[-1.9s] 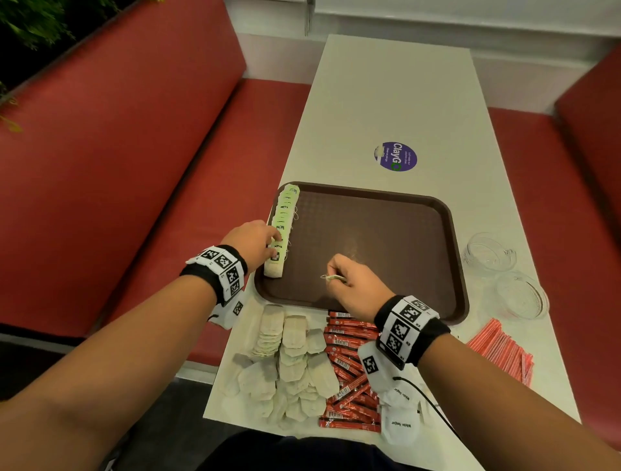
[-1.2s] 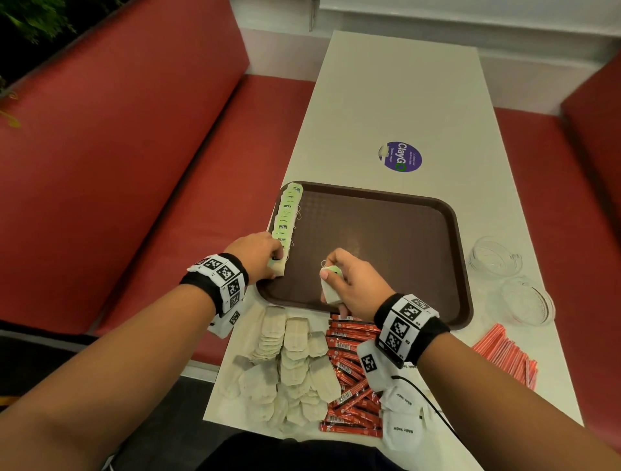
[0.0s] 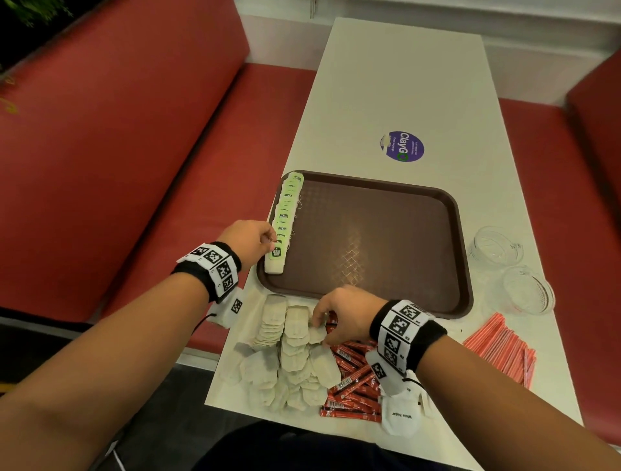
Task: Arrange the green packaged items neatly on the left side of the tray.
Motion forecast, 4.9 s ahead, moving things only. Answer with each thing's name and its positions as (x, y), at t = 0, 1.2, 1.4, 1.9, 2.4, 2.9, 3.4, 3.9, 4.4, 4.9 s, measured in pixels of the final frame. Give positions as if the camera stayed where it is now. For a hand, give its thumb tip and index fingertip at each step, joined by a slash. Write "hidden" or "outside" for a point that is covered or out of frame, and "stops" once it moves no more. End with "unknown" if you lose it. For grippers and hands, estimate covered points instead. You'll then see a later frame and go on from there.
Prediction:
green-tagged tea bag: (316, 332) (340, 293) (338, 291) (335, 275) (332, 260) (322, 261) (307, 259) (277, 267) (283, 274) (284, 262)
green-tagged tea bag: (297, 321) (299, 327) (303, 301) (296, 261) (277, 265) (277, 267) hidden hidden hidden hidden
green-tagged tea bag: hidden hidden hidden (296, 317) (296, 317) (296, 317) (296, 317) (296, 317) (296, 313) (316, 282)
left hand: (272, 245)/(273, 243) (302, 320)/(304, 314) (305, 291)/(306, 292) (290, 260)/(293, 258) (272, 263)/(267, 250) (275, 272)/(279, 263) (302, 249)/(301, 250) (272, 250)/(271, 254) (291, 263)/(274, 257) (291, 279)/(281, 274)
right hand: (322, 343)/(315, 328) (333, 298)/(339, 295) (316, 306)/(317, 291) (308, 270)/(310, 267) (326, 261)/(331, 265) (316, 261)/(320, 263) (303, 269)/(312, 254) (295, 328)/(294, 302) (304, 317)/(300, 317) (312, 282)/(320, 289)

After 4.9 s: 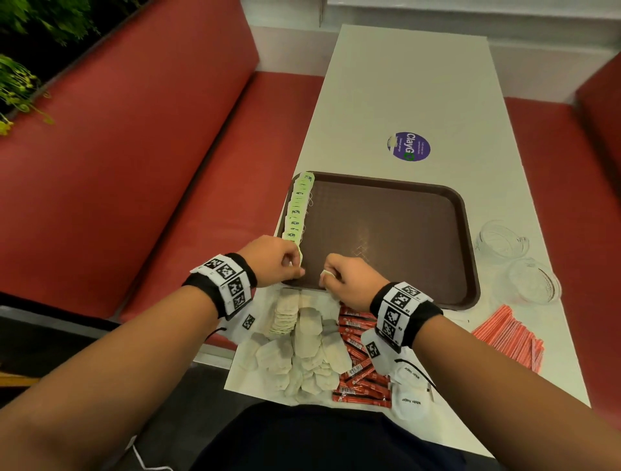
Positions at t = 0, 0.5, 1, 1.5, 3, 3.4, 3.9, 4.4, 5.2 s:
green-tagged tea bag: (327, 274) (331, 274) (335, 275) (332, 274) (365, 234) (355, 229) (331, 184) (318, 189) (318, 185)
green-tagged tea bag: (288, 301) (291, 303) (290, 304) (300, 279) (322, 186) hidden hidden hidden hidden
left hand: (303, 272)/(294, 268) (291, 310)/(297, 291) (292, 316)/(298, 290) (295, 276)/(296, 279) (318, 198)/(317, 192) (357, 187)/(349, 189) (331, 176)/(330, 175) (317, 177)/(317, 174) (325, 226)/(327, 217)
right hand: (323, 274)/(331, 280) (323, 274)/(334, 276) (329, 283)/(324, 279) (316, 288)/(317, 279) (361, 236)/(364, 237) (352, 227)/(354, 228) (348, 238)/(358, 220) (353, 294)/(346, 288) (326, 299)/(325, 285)

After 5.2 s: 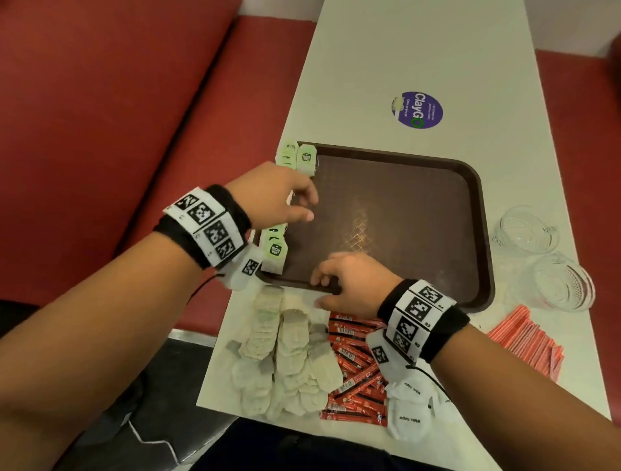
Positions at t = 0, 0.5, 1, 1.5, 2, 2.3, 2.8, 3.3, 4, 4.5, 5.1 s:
green-tagged tea bag: (270, 299) (270, 303) (288, 283) (313, 246) (308, 225) (307, 186) (306, 169) (310, 175) (307, 155) hidden hidden
green-tagged tea bag: (295, 325) (292, 323) (326, 268) (331, 255) (333, 226) (332, 219) (349, 223) (348, 221) (346, 205) (306, 161) (306, 179)
left hand: (313, 216)/(315, 204) (265, 311)/(269, 298) (281, 276)/(284, 276) (300, 232)/(308, 225) (305, 216)/(312, 216) (304, 171)/(308, 170) (309, 160)/(309, 151) (315, 169)/(304, 167) (339, 199)/(341, 199) (301, 153)/(303, 150) (318, 170)/(302, 162)
right hand: (313, 304)/(312, 286) (299, 344)/(297, 332) (318, 274)/(326, 277) (306, 262)/(304, 258) (310, 232)/(309, 220) (317, 219)/(315, 215) (350, 227)/(349, 232) (344, 221)/(345, 229) (334, 211)/(343, 219) (360, 214)/(361, 212) (352, 215)/(354, 216)

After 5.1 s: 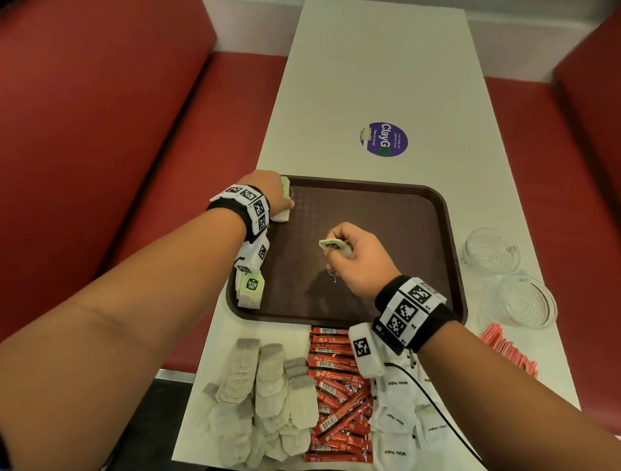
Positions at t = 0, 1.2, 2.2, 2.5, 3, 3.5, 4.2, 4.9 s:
green-tagged tea bag: (336, 247) (275, 209) (287, 231) (285, 236) (278, 231) (276, 228) (279, 223) (279, 212)
left hand: (292, 201)/(276, 195) (276, 199)/(275, 193) (282, 219)/(289, 220) (287, 232)/(287, 228) (283, 217)/(275, 224) (275, 217)/(271, 223) (277, 205)/(280, 210) (282, 201)/(280, 203)
right hand: (325, 248)/(326, 249) (313, 323)/(316, 308) (304, 212)/(296, 215) (301, 210)/(299, 213) (281, 223)/(280, 223) (283, 231)/(277, 227) (280, 229)/(285, 218) (320, 314)/(316, 316)

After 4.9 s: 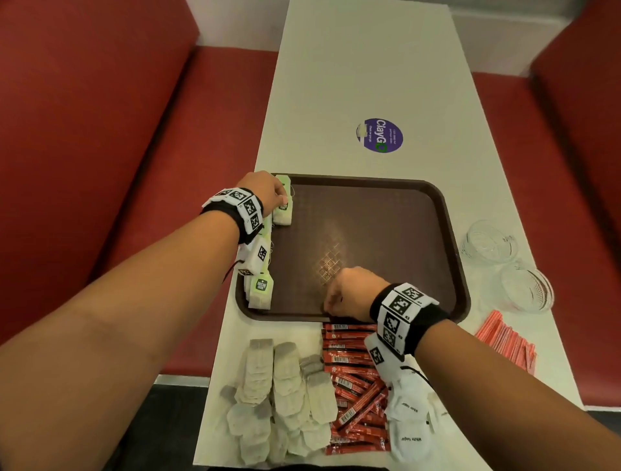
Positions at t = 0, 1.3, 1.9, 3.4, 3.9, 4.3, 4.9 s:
green-tagged tea bag: (282, 211) (279, 223) (279, 223) hidden hidden hidden hidden
green-tagged tea bag: (260, 353) (259, 356) (280, 319) (286, 224) (281, 218) (282, 223) (283, 226)
green-tagged tea bag: (286, 357) (287, 359) (305, 310) (333, 253) (341, 249) (336, 251) (328, 241)
left hand: (285, 200)/(283, 202) (265, 377)/(266, 350) (278, 319)/(282, 315) (285, 220)/(285, 215) (286, 204)/(277, 191) (291, 204)/(276, 200) (317, 187)/(299, 202)
right hand: (331, 311)/(326, 313) (290, 374)/(282, 358) (290, 320)/(303, 310) (324, 261)/(324, 251) (333, 252)/(336, 260) (328, 255)/(327, 260) (319, 247)/(325, 252)

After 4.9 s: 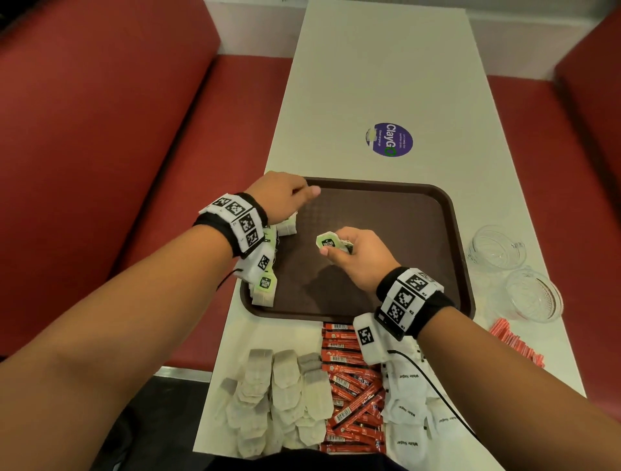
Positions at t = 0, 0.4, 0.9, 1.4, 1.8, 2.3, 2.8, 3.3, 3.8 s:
green-tagged tea bag: (329, 242) (314, 215) (288, 231) (289, 236) hidden hidden hidden hidden hidden
green-tagged tea bag: (345, 247) (339, 239) (346, 244) (344, 246) (340, 240) (322, 239) (285, 242) (289, 247) (282, 243)
left hand: (320, 189)/(303, 203) (305, 210)/(302, 209) (283, 220)/(283, 217) (298, 226)/(278, 222) (329, 239)/(325, 229) (311, 230)/(310, 228) (279, 228)/(277, 227) (298, 234)/(281, 229) (301, 278)/(292, 277)
right hand: (320, 247)/(327, 252) (314, 242)/(318, 243) (330, 245)/(330, 240) (334, 249)/(338, 238) (329, 245)/(332, 245) (311, 261)/(321, 254) (311, 363)/(312, 334) (313, 368)/(311, 356) (312, 355)/(313, 356)

